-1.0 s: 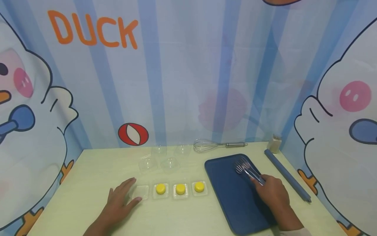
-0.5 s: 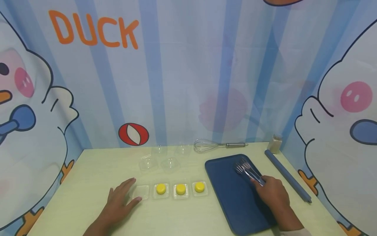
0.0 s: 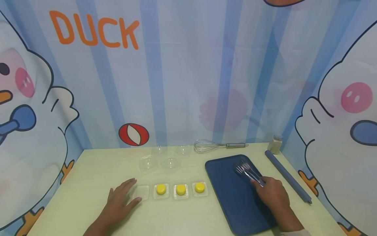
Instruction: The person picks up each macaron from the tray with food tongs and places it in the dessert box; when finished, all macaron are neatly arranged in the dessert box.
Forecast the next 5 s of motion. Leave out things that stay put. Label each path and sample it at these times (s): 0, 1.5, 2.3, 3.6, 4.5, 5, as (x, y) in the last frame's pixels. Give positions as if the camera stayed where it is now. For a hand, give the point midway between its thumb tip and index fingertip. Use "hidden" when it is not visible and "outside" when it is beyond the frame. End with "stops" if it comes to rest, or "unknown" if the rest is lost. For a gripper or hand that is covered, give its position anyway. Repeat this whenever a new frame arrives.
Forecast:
metal food tongs: (257, 180) (255, 180) (254, 178) (223, 176) (193, 181) (178, 185)
pink macaron: (242, 168) (240, 170) (238, 166) (205, 165) (175, 172) (159, 177)
right hand: (250, 176) (250, 176) (248, 174) (219, 171) (192, 178) (179, 185)

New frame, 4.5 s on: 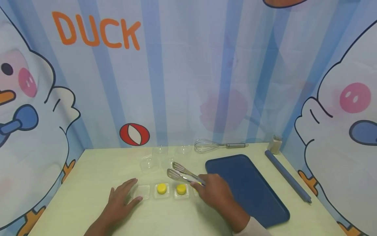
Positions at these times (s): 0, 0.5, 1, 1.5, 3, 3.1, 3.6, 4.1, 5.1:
metal food tongs: (194, 181) (178, 185) (163, 187) (159, 189) (157, 190) (157, 190) (161, 188) (173, 185) (217, 177)
pink macaron: (176, 172) (159, 177) (146, 183) (142, 187) (142, 189) stops
right hand: (192, 178) (180, 184) (167, 186) (162, 186) (161, 188) (161, 188) (164, 187) (175, 185) (211, 175)

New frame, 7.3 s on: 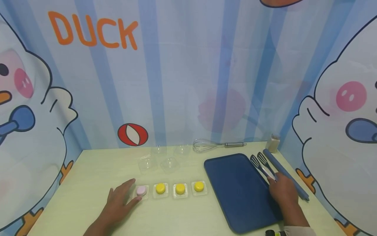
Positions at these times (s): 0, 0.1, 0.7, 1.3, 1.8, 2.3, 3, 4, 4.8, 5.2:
metal food tongs: (270, 176) (270, 176) (273, 179) (274, 180) (274, 180) (275, 180) stops
left hand: (141, 183) (141, 183) (141, 183) (142, 183) (142, 183) (141, 183) (144, 175) (160, 166) (169, 161) (169, 161)
right hand: (267, 171) (267, 172) (269, 175) (268, 177) (268, 178) (266, 170) (249, 164) (213, 158) (183, 157) (179, 157)

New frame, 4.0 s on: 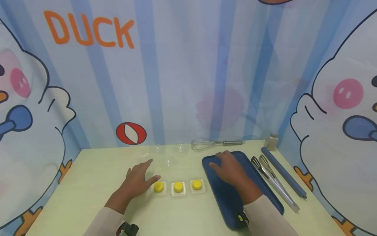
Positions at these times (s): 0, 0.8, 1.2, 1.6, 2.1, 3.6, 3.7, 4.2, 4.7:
clear plastic dome lid: (168, 162) (168, 162) (168, 162) (168, 162) (171, 161) (181, 162) (182, 162) (188, 167) (190, 170)
left hand: (158, 164) (168, 160) (167, 160) (169, 159) (168, 157) (178, 157) (179, 158) (184, 160) (186, 164)
right hand: (211, 156) (181, 155) (178, 156) (177, 157) (178, 157) (186, 156) (186, 156) (192, 161) (194, 162)

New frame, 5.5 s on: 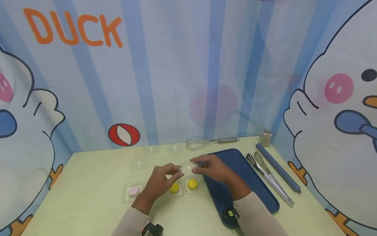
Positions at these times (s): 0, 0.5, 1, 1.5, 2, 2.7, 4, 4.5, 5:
clear plastic dome lid: (188, 169) (189, 173) (192, 179) stops
left hand: (183, 169) (185, 171) (188, 176) (188, 177) (188, 178) stops
right hand: (191, 162) (193, 167) (195, 172) (195, 174) stops

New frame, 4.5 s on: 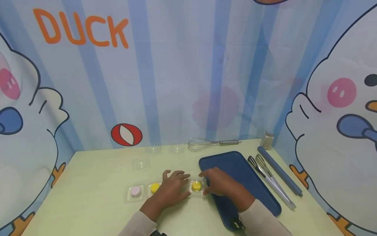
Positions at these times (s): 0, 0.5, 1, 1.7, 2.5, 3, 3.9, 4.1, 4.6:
left hand: (189, 182) (188, 181) (189, 179) (189, 179) (188, 178) (182, 173) (153, 159) (149, 158) (143, 160)
right hand: (200, 180) (199, 178) (199, 178) (199, 177) (198, 176) (198, 171) (184, 161) (184, 158) (182, 158)

